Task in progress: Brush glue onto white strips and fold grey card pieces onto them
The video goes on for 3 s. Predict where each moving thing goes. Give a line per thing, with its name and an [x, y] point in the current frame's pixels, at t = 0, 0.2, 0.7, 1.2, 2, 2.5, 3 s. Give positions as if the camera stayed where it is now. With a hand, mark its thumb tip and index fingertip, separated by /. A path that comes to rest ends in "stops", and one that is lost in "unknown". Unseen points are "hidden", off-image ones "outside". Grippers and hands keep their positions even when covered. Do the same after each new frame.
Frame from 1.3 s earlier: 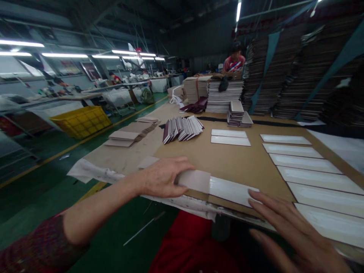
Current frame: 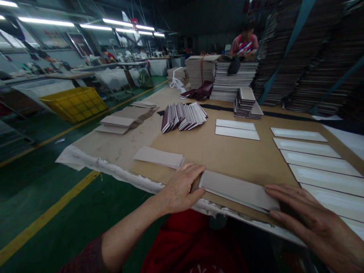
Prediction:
grey card piece: [239, 190] [238, 190] [237, 191] [236, 190] [234, 189] [231, 187] [230, 187]
white strip with dark edges: [236, 197] [235, 197] [236, 195] [236, 193] [233, 190] [229, 188] [228, 188]
left hand: [204, 191]/[209, 170] [206, 190]/[209, 170] [204, 187]/[209, 172] [204, 187]/[210, 174] [204, 184]/[210, 175] [203, 184]/[210, 176] [212, 201]/[214, 179]
right hand: [272, 214]/[264, 191] [271, 212]/[262, 190] [268, 211]/[259, 191] [266, 210]/[258, 190] [267, 207]/[256, 188] [263, 210]/[254, 193] [250, 214]/[250, 192]

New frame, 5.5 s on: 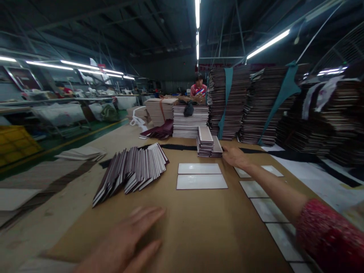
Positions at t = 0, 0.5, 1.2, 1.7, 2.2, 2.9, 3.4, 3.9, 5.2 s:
white strip with dark edges: [201, 181] [200, 191] hidden hidden hidden hidden hidden hidden outside
left hand: [153, 245]/[164, 213] [174, 202]/[182, 187] outside outside/[89, 271] outside unknown
right hand: [218, 157]/[221, 155] [225, 196]/[223, 189] outside unknown

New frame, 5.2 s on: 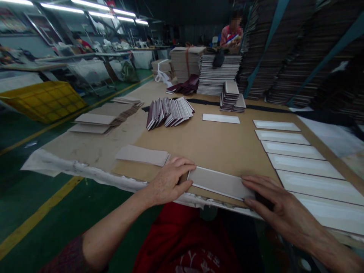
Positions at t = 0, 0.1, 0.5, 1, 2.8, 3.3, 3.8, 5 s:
grey card piece: [221, 184] [219, 183] [220, 183] [217, 182] [264, 91] [240, 96] [241, 101] [241, 101]
white strip with dark edges: [220, 186] [220, 185] [220, 183] [218, 181] [264, 91] [240, 96] hidden hidden
right hand: [248, 198]/[240, 183] [249, 198]/[240, 183] [249, 199]/[240, 182] [246, 200]/[237, 184] [271, 98]/[270, 99] [239, 110]/[241, 106] [237, 116]/[237, 111] unknown

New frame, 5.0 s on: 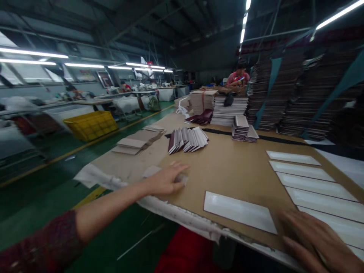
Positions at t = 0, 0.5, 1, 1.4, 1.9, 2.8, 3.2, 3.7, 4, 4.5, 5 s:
grey card piece: [159, 174] [168, 177] [180, 180] [225, 222] [237, 225] [244, 211] [239, 210] [238, 210] [237, 210] [236, 208] [234, 207]
white strip with dark edges: [239, 212] [239, 212] [239, 212] [239, 212] [239, 212] [238, 216] [236, 212] [235, 211] [235, 210] [236, 207] [234, 206]
left hand: [183, 188]/[190, 169] [167, 185]/[176, 175] [181, 190]/[189, 176] [220, 236]/[233, 218] [231, 237]/[244, 213] [209, 211]/[213, 191] [209, 210]/[213, 193] [208, 209]/[213, 195] [208, 208]/[213, 198] stops

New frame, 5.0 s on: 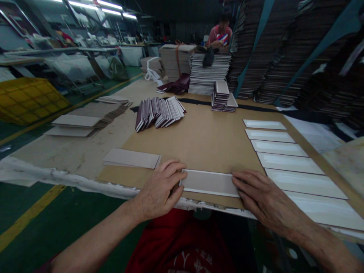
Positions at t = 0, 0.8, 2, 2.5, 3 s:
grey card piece: [210, 183] [214, 183] [233, 95] [229, 93] [234, 98]
white strip with dark edges: [210, 184] [214, 184] [233, 96] [229, 95] hidden
left hand: [181, 187]/[190, 177] [192, 202]/[194, 179] unknown
right hand: [242, 193]/[229, 182] [243, 203]/[238, 178] [236, 106]/[239, 102] [226, 107]/[228, 103] [358, 168]/[345, 154]

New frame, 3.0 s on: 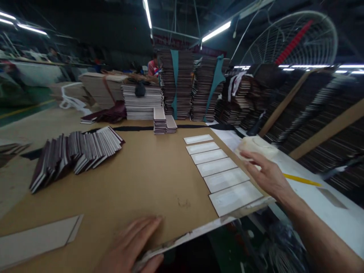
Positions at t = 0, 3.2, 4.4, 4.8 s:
grey card piece: [37, 240] [188, 184] [178, 207] [176, 208]
white strip with dark edges: [235, 198] [235, 198] [170, 221] [168, 219]
left hand: [152, 253]/[159, 219] [113, 261]/[116, 220] [127, 249]/[132, 224] [128, 248]/[132, 225]
right hand: [244, 161]/[239, 153] [208, 214]/[198, 201] [193, 220]/[184, 206] [193, 218]/[185, 205]

